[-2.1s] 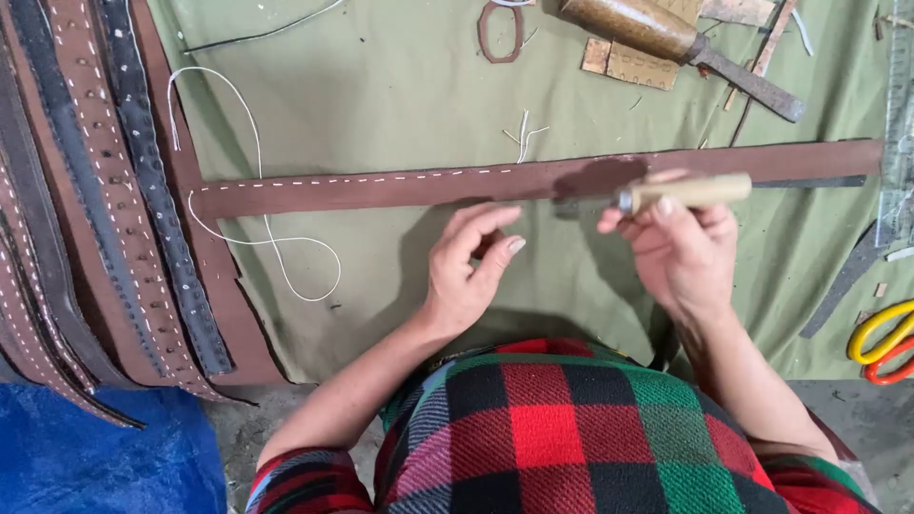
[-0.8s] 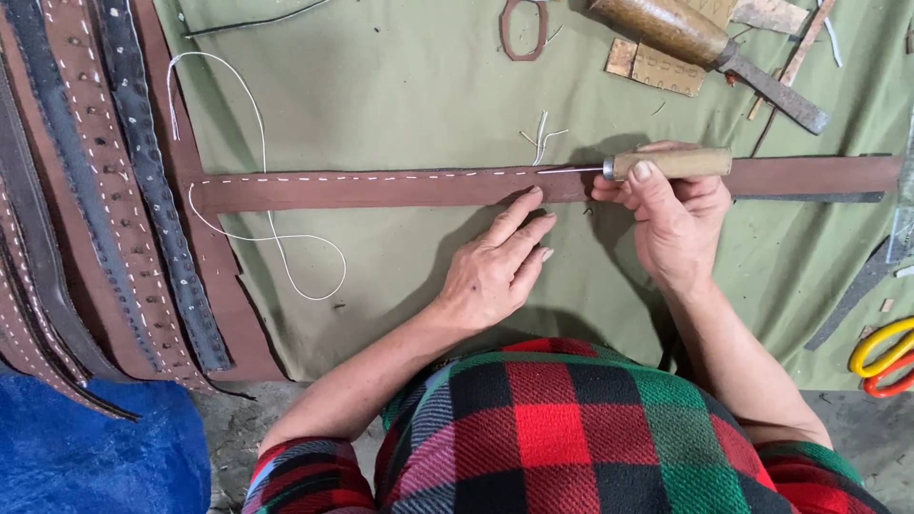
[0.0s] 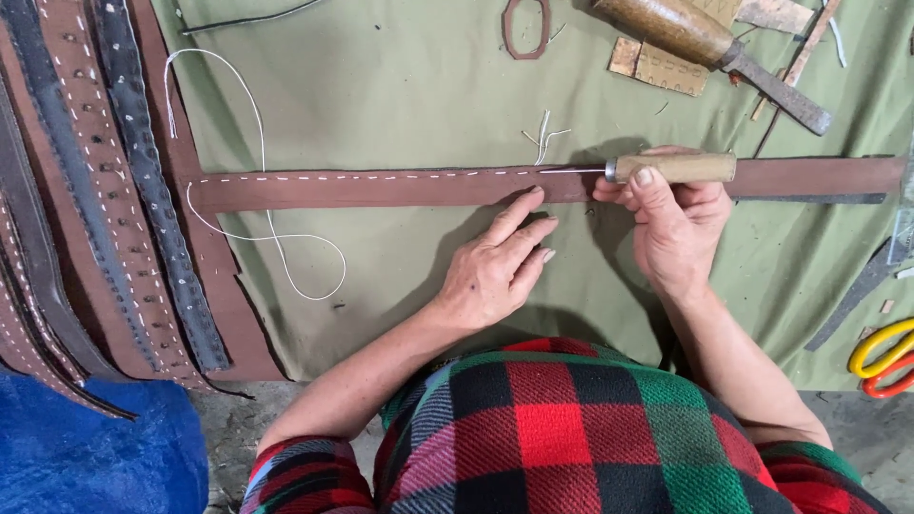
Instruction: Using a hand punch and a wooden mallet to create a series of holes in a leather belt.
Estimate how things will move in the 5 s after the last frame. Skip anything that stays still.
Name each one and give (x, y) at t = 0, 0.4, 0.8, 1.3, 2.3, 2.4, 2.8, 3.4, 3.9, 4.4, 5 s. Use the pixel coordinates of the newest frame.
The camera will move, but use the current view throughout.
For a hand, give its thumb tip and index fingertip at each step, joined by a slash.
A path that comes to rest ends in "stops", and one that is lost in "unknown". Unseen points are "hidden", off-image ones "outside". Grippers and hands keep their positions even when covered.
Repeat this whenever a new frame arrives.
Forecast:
hand punch with pale wooden handle: (653, 168) (651, 174) (631, 170) (563, 173) (571, 185) (568, 178) (565, 176) (555, 183) (525, 157) (523, 165) (495, 177)
brown wooden mallet with flat metal end: (693, 37) (693, 37) (693, 37) (693, 37) (852, 204) outside outside (648, 129) (638, 134) stops
left hand: (544, 251)/(554, 225) (544, 251)/(552, 227) (549, 225)/(548, 182) (577, 194)/(564, 159) (578, 205)/(575, 165) (576, 200)/(573, 158) (568, 200)/(567, 156) (572, 207)/(571, 157) (554, 191)/(541, 147) (549, 196)/(550, 156) (527, 196)/(543, 133)
right hand: (639, 167)/(635, 168) (620, 179)/(631, 174) (591, 181)/(620, 162) (615, 158)/(635, 115) (826, 324)/outside outside outside (637, 174)/(665, 120) (608, 176)/(652, 128) stops

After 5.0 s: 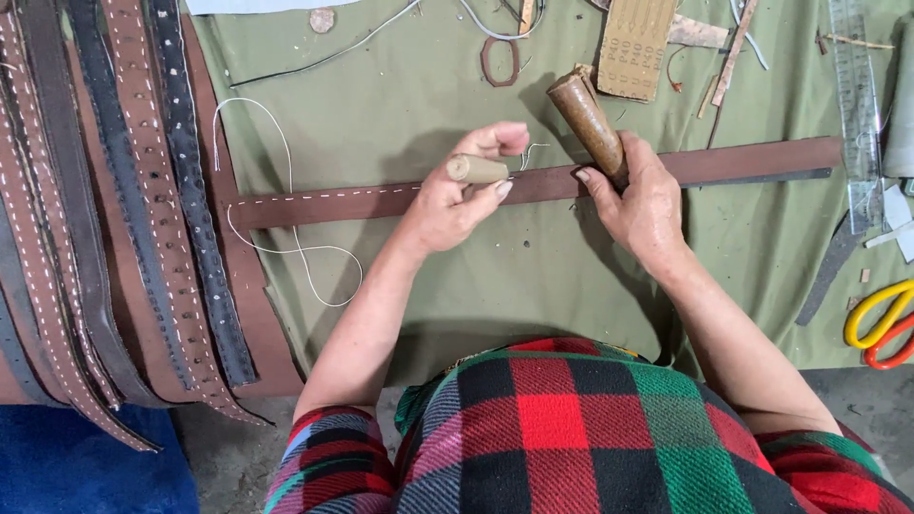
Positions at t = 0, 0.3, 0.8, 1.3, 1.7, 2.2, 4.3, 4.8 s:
hand punch with pale wooden handle: (483, 170) (463, 149) (444, 137) (459, 145) (460, 144) (464, 147) (549, 159) (532, 159)
brown wooden mallet with flat metal end: (597, 137) (598, 134) (596, 136) (595, 136) (595, 134) (595, 134) (758, 85) (668, 105)
left hand: (511, 184)/(517, 129) (500, 176)/(491, 161) (476, 140)/(465, 122) (492, 150)/(482, 134) (494, 152)/(485, 135) (499, 156)/(491, 144) (565, 183)/(555, 158) (554, 183)/(542, 164)
right hand: (580, 174)/(614, 137) (584, 173)/(616, 137) (584, 173)/(615, 138) (583, 172)/(616, 137) (584, 172)/(615, 139) (584, 172)/(615, 137) (786, 202)/(778, 115) (649, 160)/(682, 90)

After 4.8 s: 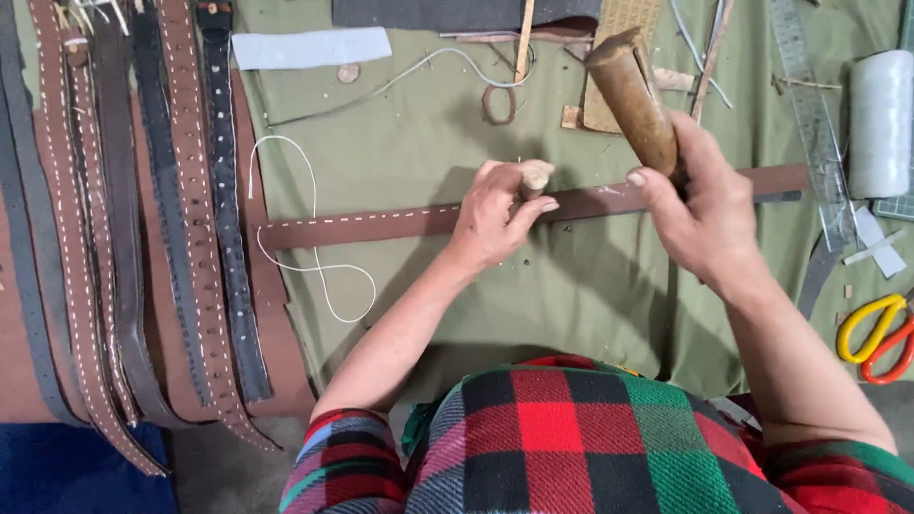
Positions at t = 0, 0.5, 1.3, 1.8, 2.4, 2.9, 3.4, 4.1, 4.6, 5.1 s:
hand punch with pale wooden handle: (533, 178) (512, 170) (487, 182) (462, 170) (462, 170) (447, 170) (465, 171) (463, 173) (475, 180) (554, 192)
brown wooden mallet with flat metal end: (647, 128) (600, 151) (592, 161) (588, 165) (590, 164) (598, 157) (597, 156) (597, 157) (598, 158) (719, 130)
left hand: (552, 199)/(541, 182) (543, 196)/(524, 161) (505, 194)/(507, 159) (480, 179)/(479, 154) (481, 179)/(479, 155) (476, 172)/(457, 155) (485, 174)/(466, 144) (484, 178)/(465, 146) (503, 187)/(485, 152) (563, 204)/(568, 166)
right hand: (633, 173)/(657, 115) (577, 199)/(617, 140) (580, 202)/(611, 148) (584, 203)/(608, 156) (586, 200)/(608, 160) (585, 200)/(612, 157) (583, 198)/(611, 156) (584, 198)/(612, 157) (587, 195)/(613, 155) (736, 218)/(785, 112)

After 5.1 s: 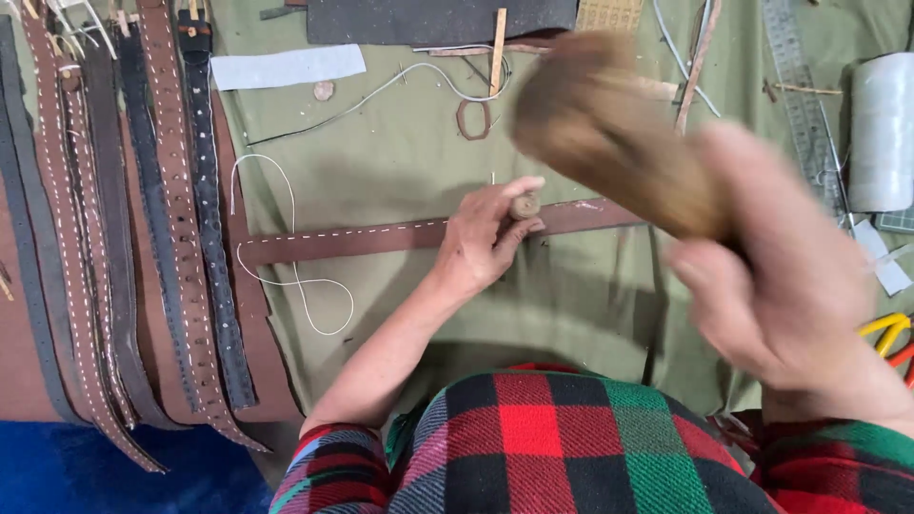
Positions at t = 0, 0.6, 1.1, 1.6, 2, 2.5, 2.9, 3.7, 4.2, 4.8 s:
hand punch with pale wooden handle: (523, 208) (537, 212) (530, 214) (492, 195) (484, 201) (460, 194) (436, 188) (442, 189) (445, 190) (472, 198)
brown wooden mallet with flat metal end: (650, 164) (537, 189) (582, 170) stops
left hand: (533, 221)/(535, 183) (535, 223)/(526, 219) (529, 231)/(537, 188) (522, 213)/(492, 185) (505, 215)/(506, 174) (500, 208)/(473, 184) (463, 192)/(441, 175) (467, 194)/(451, 173) (471, 196)/(455, 177) (507, 215)/(489, 187)
right hand: (671, 253)/(711, 149) (580, 238)/(582, 165) (580, 207)/(597, 160) stops

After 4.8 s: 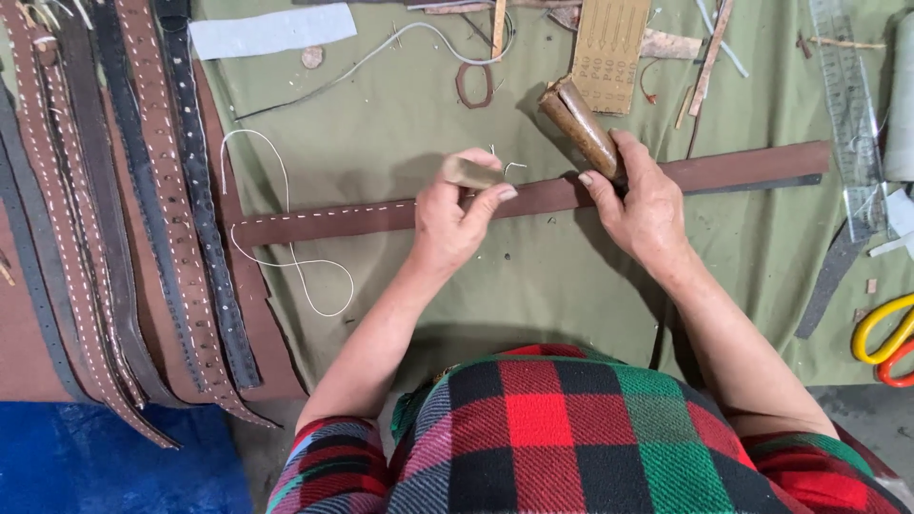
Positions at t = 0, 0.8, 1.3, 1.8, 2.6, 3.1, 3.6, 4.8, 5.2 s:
hand punch with pale wooden handle: (473, 174) (528, 188) (514, 191) (494, 172) (469, 174) (468, 172) (499, 103) (459, 162) (433, 168)
brown wooden mallet with flat metal end: (587, 137) (753, 169) (638, 136) (615, 152) stops
left hand: (511, 192)/(490, 162) (543, 201)/(537, 183) (528, 213)/(534, 167) (523, 193)/(499, 158) (503, 192)/(487, 167) (491, 193)/(484, 159) (472, 157)/(437, 125) (506, 179)/(477, 169) (466, 178)/(446, 149)
right hand: (585, 178)/(612, 134) (759, 338)/(819, 270) (626, 184)/(660, 134) (610, 192)/(641, 162) stops

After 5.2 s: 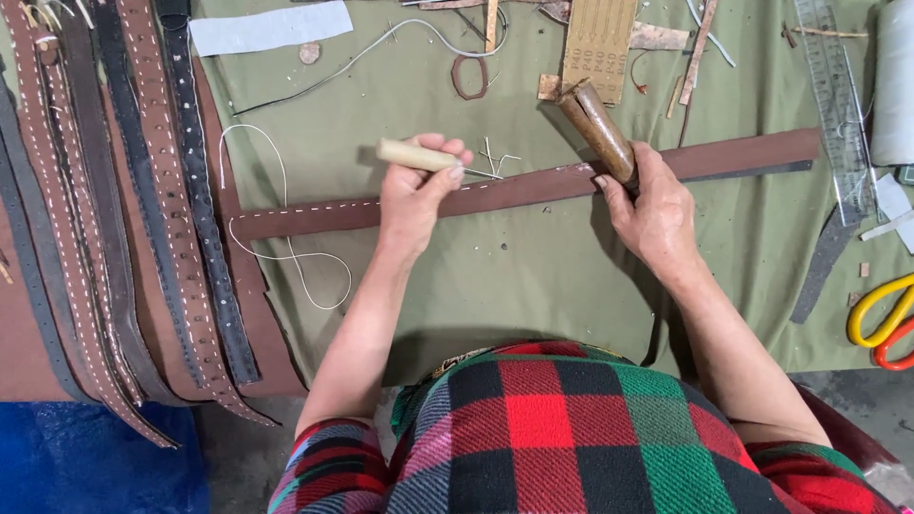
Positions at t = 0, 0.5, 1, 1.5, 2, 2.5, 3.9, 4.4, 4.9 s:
hand punch with pale wooden handle: (428, 158) (441, 155) (446, 157) (447, 158) (449, 159) (472, 161) (514, 178) (495, 153) (484, 152)
brown wooden mallet with flat metal end: (604, 141) (604, 143) (606, 143) (605, 144) (605, 142) (605, 142) (623, 135) stops
left hand: (461, 168)/(441, 140) (473, 164)/(454, 139) (476, 166)/(457, 141) (481, 168)/(462, 142) (486, 169)/(466, 143) (508, 176)/(497, 164) (532, 191)/(534, 158) (525, 178)/(510, 137) (519, 169)/(487, 133)
right hand: (600, 181)/(630, 148) (599, 182)/(629, 149) (601, 182)/(630, 149) (601, 183)/(628, 148) (601, 181)/(629, 148) (600, 181)/(629, 148) (625, 188)/(639, 122) (618, 175)/(633, 154) (611, 180)/(636, 149)

